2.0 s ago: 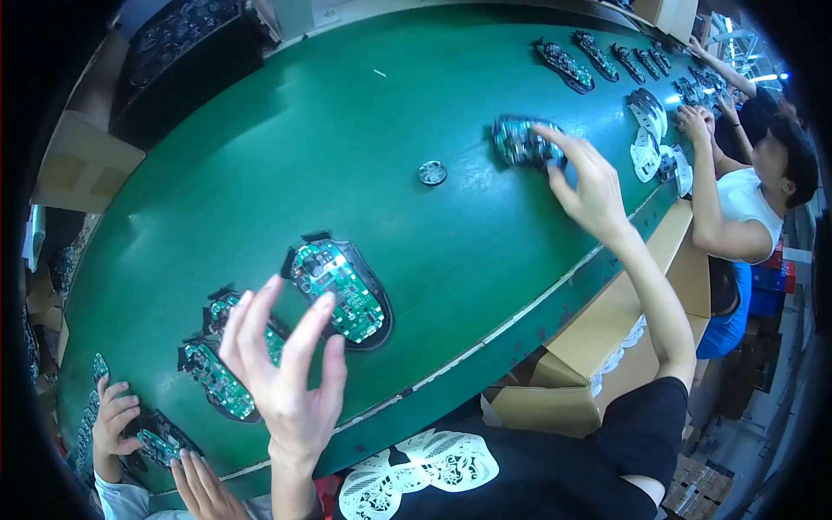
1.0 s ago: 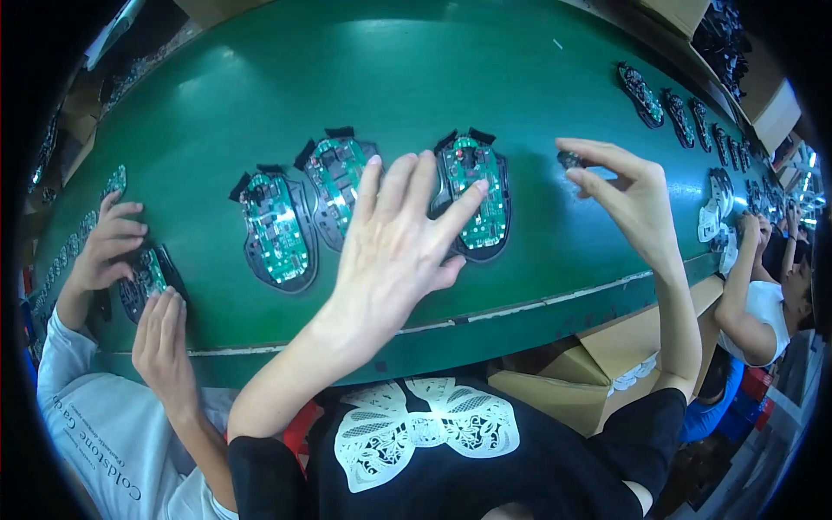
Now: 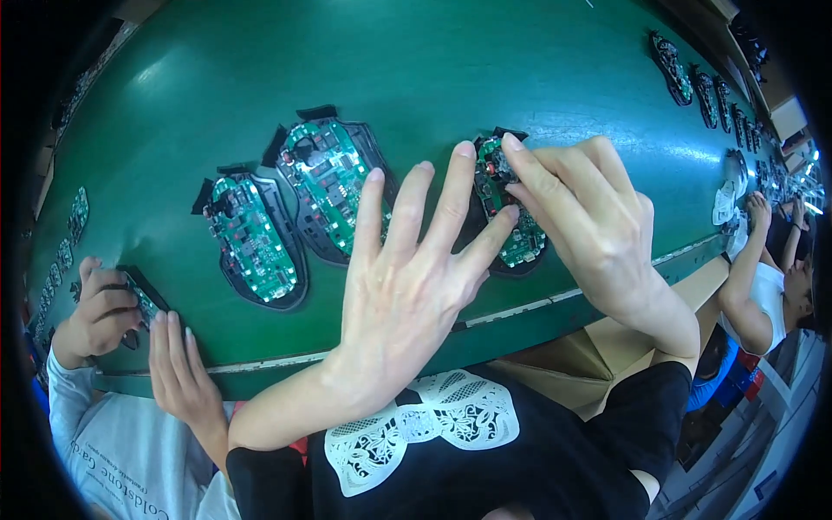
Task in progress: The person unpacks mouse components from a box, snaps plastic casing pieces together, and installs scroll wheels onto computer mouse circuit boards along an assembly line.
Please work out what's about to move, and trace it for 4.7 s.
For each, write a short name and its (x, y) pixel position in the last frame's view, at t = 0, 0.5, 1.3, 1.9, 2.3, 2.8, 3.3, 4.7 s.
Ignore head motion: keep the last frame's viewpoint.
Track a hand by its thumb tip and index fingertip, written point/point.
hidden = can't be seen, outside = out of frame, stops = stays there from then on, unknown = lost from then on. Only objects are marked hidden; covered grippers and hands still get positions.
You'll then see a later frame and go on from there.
black mouse base with green circuit board: (508, 203) (517, 208) (502, 211) (610, 99) (625, 80) (642, 58) stops
black mouse base with green circuit board: (330, 185) (330, 185) (330, 185) (330, 185) (330, 185) (330, 185) (330, 185) (384, 183)
black mouse base with green circuit board: (254, 239) (254, 239) (254, 239) (272, 236) (261, 236) (261, 243) (261, 243) (291, 187)
black scroll wheel: (504, 164) (515, 171) (483, 191) (594, 70) hidden hidden hidden hidden
left hand: (455, 275)/(503, 218) (463, 264)/(502, 212) (451, 286)/(502, 228) (343, 301)/(351, 210) (291, 290)/(258, 222) (278, 283)/(243, 233) (247, 263)/(216, 228) (350, 249)/(374, 189)
right hand: (521, 191)/(504, 143) (544, 208)/(512, 159) (531, 265)/(539, 249) (604, 150)/(616, 100) outside unknown

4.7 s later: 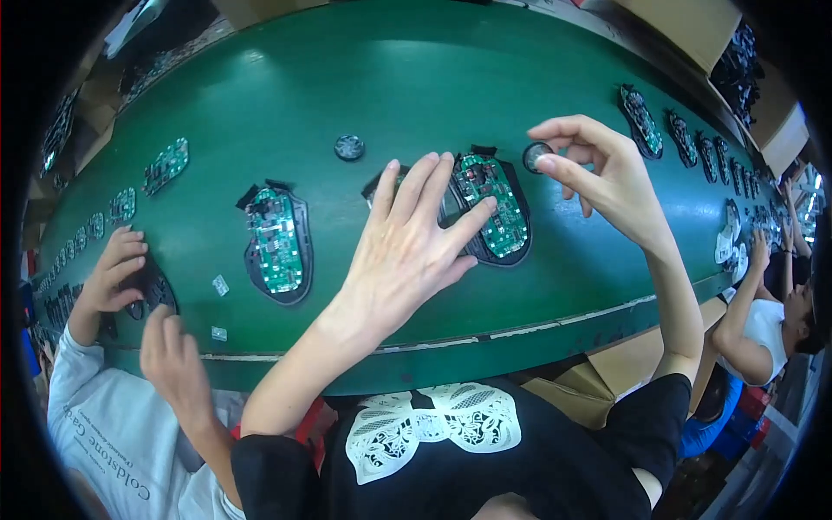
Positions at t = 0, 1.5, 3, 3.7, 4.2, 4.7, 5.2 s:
black mouse base with green circuit board: (491, 208) (539, 237) (547, 236) (544, 241) (609, 157) (604, 93) (604, 93)
black mouse base with green circuit board: (413, 201) (411, 219) (411, 219) (411, 219) (411, 219) (411, 219) (476, 229)
black scroll wheel: (538, 157) (529, 213) (523, 226) (527, 227) (589, 130) hidden hidden
black scroll wheel: (348, 147) (348, 147) (348, 147) (348, 147) (348, 147) (348, 147) (466, 137)
left hand: (454, 259)/(490, 208) (501, 289)/(534, 246) (490, 287)/(537, 255) (491, 288)/(544, 254) (405, 251)/(459, 180) (356, 263)/(406, 225) (423, 264)/(464, 206)
right hand: (531, 163)/(523, 143) (551, 244)/(533, 203) (548, 277)/(561, 271) (561, 289)/(572, 273) (599, 199)/(613, 175) (472, 188)/(465, 154) (463, 158)/(467, 128)

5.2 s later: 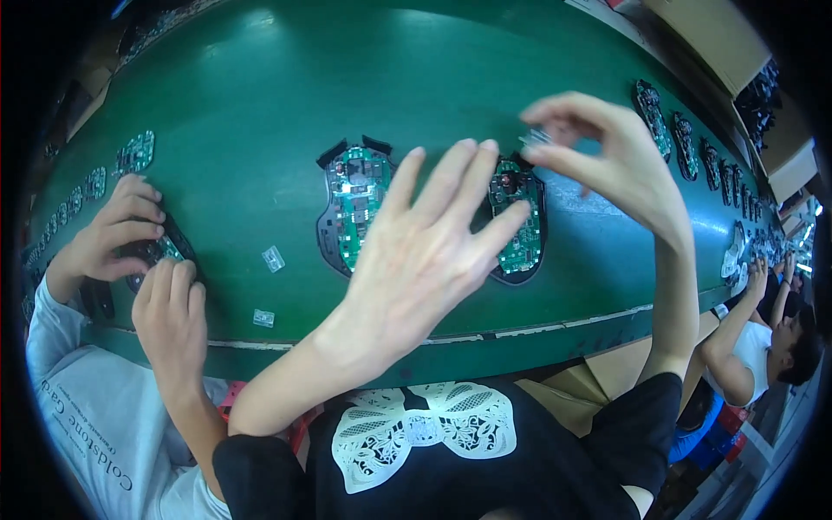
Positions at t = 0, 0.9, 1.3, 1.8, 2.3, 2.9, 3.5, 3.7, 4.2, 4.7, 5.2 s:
black mouse base with green circuit board: (515, 221) (519, 252) (527, 251) (532, 253) (522, 259) (518, 259) (530, 255) (540, 252) (573, 211) (549, 228) (541, 257)
black scroll wheel: (536, 140) (522, 216) (527, 214) (534, 217) (515, 232) (511, 234) (526, 228) (536, 225) (567, 181) (523, 211) (503, 266)
left hand: (468, 250)/(519, 202) (472, 287)/(499, 256) (484, 286)/(504, 259) (488, 283)/(514, 261) (467, 292)/(516, 270) (415, 240)/(454, 221) (405, 213)/(438, 199) (380, 208)/(416, 181) (372, 219)/(402, 195) (445, 254)/(488, 228) (461, 295)/(520, 283)
right hand: (528, 158)/(528, 128) (527, 242)/(527, 204) (546, 248)/(530, 197) (560, 243)/(546, 201) (567, 288)/(564, 265) (548, 296)/(552, 283) (547, 305)/(559, 283) (518, 320)/(538, 290) (551, 254)/(563, 231) (545, 272)/(564, 208) (559, 282)/(565, 268)

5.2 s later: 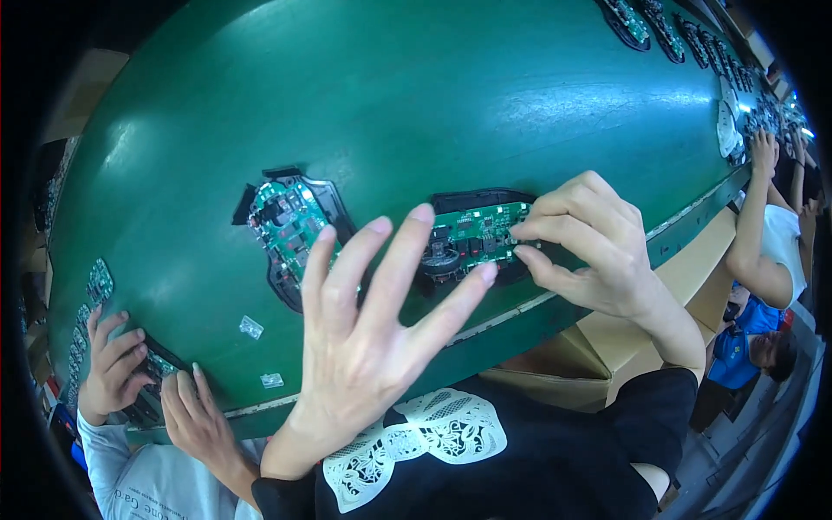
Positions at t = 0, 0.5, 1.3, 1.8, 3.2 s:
black mouse base with green circuit board: (478, 235) (472, 242) (480, 229) (548, 11) (548, 11)
small clear plastic lens: (251, 326) (251, 326) (251, 326) (267, 320) (132, 234)
left hand: (411, 302)/(468, 271) (427, 296)/(483, 246) (394, 298)/(418, 231) (273, 329)/(246, 318) (257, 263)/(217, 248)
right hand: (529, 242)/(525, 228) (522, 234)/(533, 237) (520, 265)/(503, 214) (458, 174)/(417, 105) unknown

